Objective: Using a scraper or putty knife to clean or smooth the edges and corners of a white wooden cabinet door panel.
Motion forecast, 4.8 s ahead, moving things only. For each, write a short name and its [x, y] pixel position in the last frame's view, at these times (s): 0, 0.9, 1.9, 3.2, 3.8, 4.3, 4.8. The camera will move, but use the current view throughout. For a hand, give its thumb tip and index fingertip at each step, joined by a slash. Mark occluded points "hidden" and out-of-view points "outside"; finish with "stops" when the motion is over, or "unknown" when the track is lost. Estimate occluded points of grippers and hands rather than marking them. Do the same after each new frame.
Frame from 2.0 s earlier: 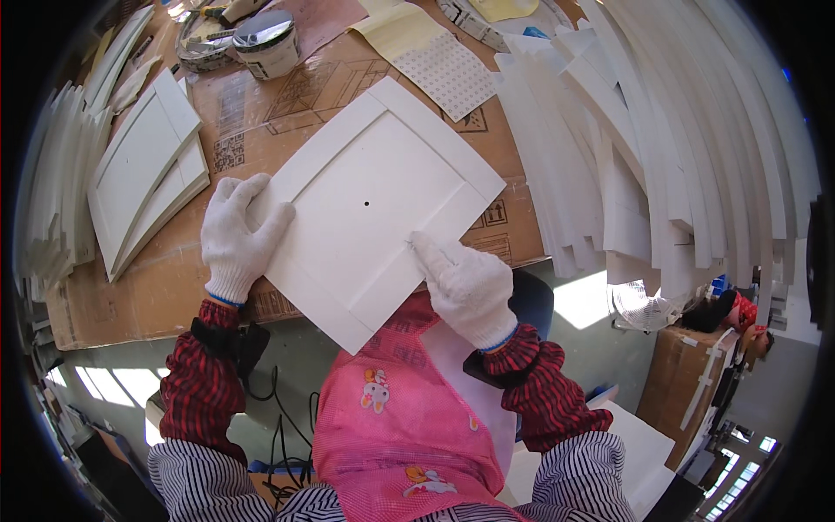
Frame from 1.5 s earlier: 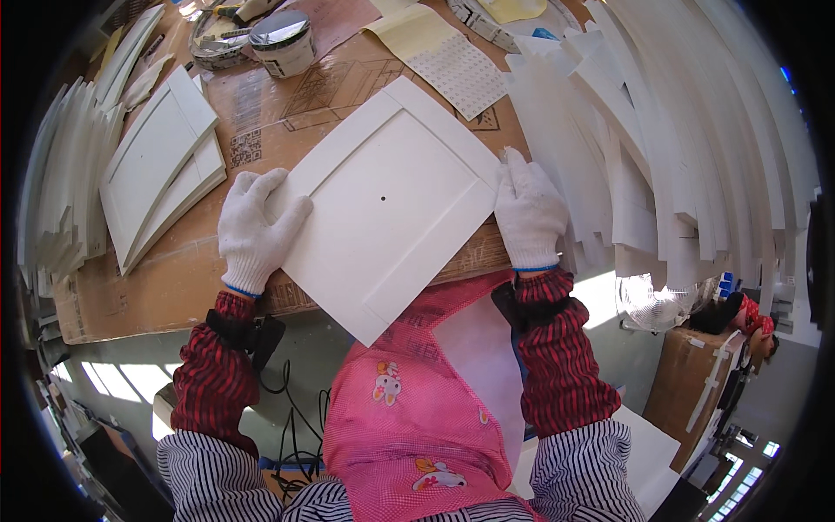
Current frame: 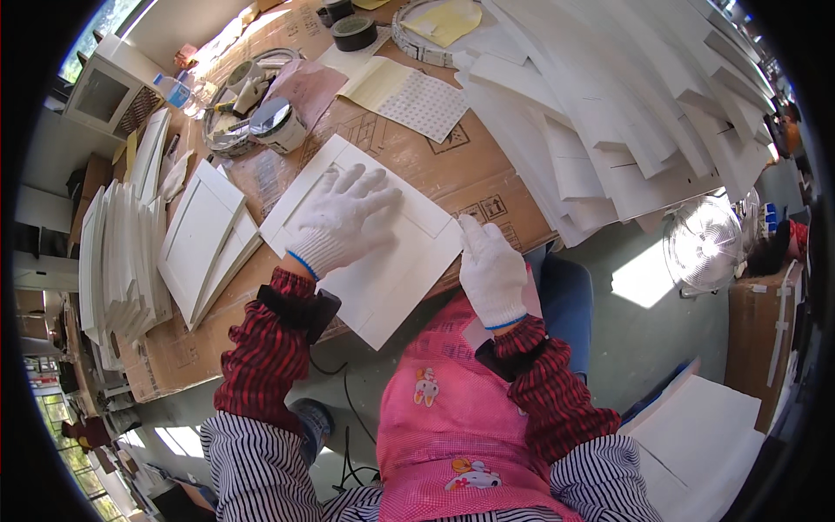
small metal scraper blade: hidden [460, 224] hidden hidden hidden [450, 227] [477, 214]
left hand: [386, 238]/[392, 196] [412, 229]/[415, 185] [387, 229]/[396, 190] [390, 223]/[400, 188] [395, 223]/[405, 189] [408, 219]/[409, 179] [414, 222]/[415, 184]
right hand: [466, 238]/[465, 224] [466, 240]/[462, 220] [447, 251]/[446, 224] [445, 241]/[450, 231] [447, 247]/[450, 234] [458, 242]/[457, 221] [476, 230]/[474, 208]

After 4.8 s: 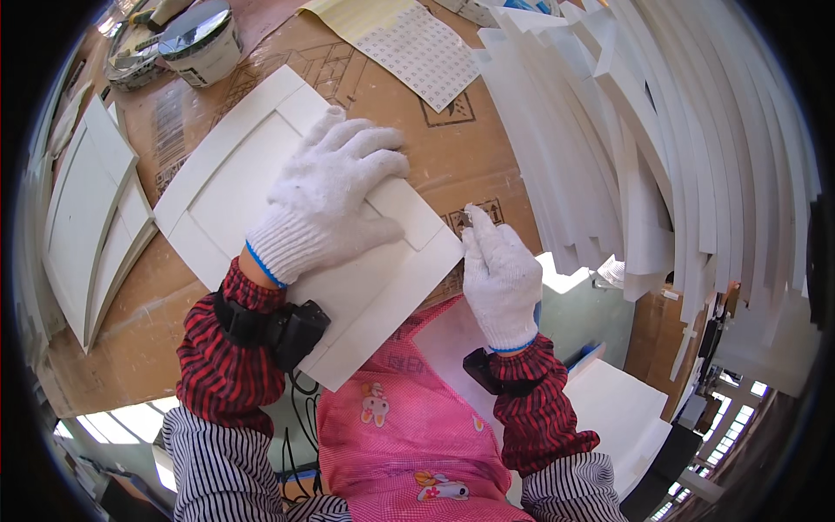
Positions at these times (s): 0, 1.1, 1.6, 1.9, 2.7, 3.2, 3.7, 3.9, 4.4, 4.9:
small metal scraper blade: [467, 218] hidden [448, 233] [446, 237] [454, 231] [458, 235] [454, 233] [454, 234] [455, 235] [461, 243]
right hand: [461, 238]/[464, 210] [452, 262]/[449, 224] [450, 256]/[453, 222] [451, 264]/[446, 232] [456, 257]/[457, 219] [456, 250]/[459, 218] [454, 255]/[456, 218] [456, 260]/[456, 221] [451, 258]/[451, 222] [456, 260]/[463, 228]

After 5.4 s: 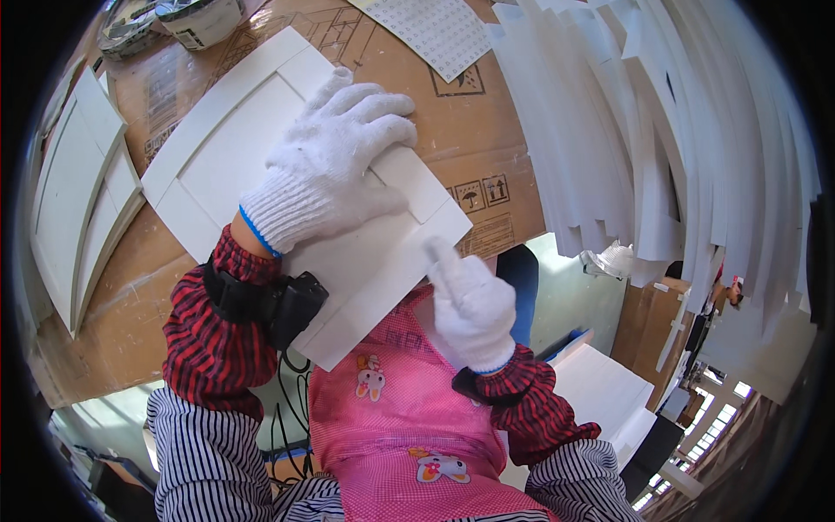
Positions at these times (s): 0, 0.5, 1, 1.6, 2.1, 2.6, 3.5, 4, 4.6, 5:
right hand: [435, 268]/[437, 231] [457, 242]/[459, 203] [453, 238]/[461, 201] [461, 226]/[472, 192] [459, 236]/[465, 200] [451, 245]/[457, 205] [467, 241]/[465, 199] [452, 252]/[451, 208] [412, 298]/[405, 253] [368, 337]/[353, 306]

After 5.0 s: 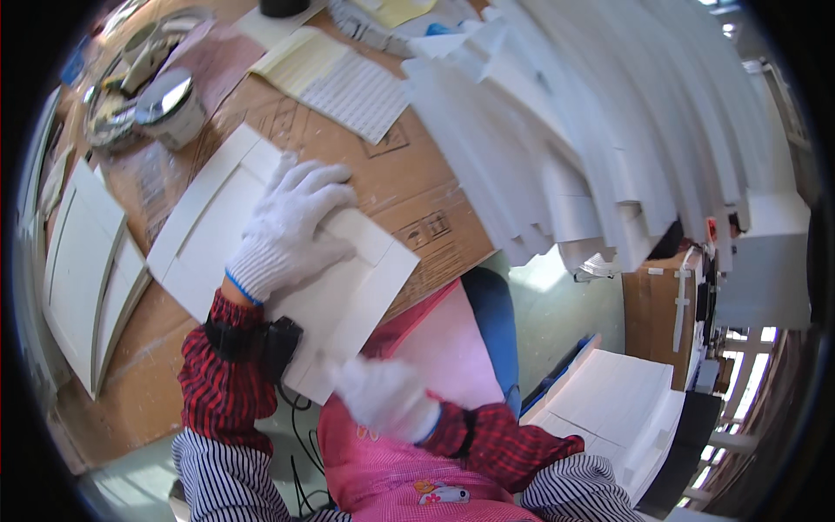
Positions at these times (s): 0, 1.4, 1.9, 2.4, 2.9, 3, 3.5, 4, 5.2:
white square cabinet door panel: [278, 258] [282, 279] [279, 269] [286, 273] [296, 272] [295, 275] [275, 261] [286, 265] [284, 265]
left hand: [338, 246]/[341, 201] [340, 240]/[343, 193] [331, 239]/[345, 193] [332, 238]/[347, 192] [325, 236]/[345, 189] [329, 236]/[349, 192] [333, 241]/[340, 193] [331, 248]/[339, 199] [327, 246]/[338, 195]
right hand: [351, 377]/[332, 352] [286, 354]/[284, 334] [268, 343]/[263, 322] [261, 336]/[255, 314] [243, 320]/[236, 297] [242, 321]/[235, 298] [227, 339]/[217, 313] [204, 361]/[196, 333] [406, 297]/[392, 264]

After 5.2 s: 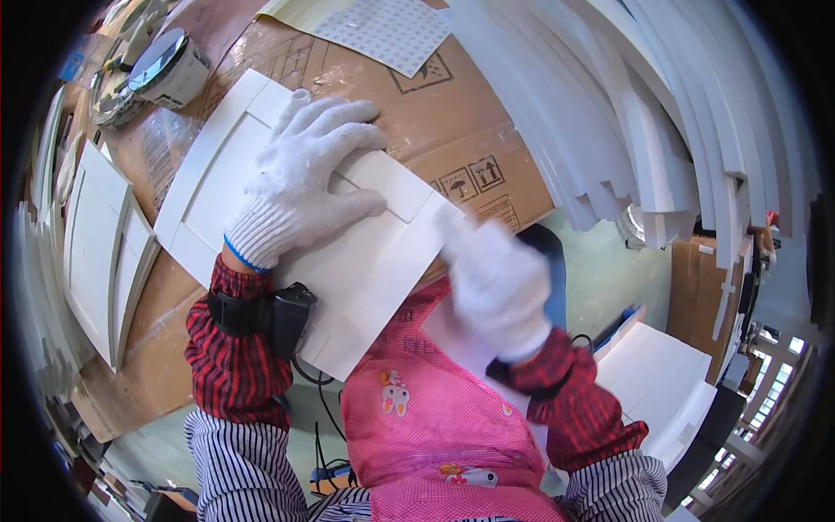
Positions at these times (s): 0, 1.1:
white square cabinet door panel: [308, 219] [316, 199]
right hand: [451, 258]/[437, 219] [377, 378]/[360, 361]

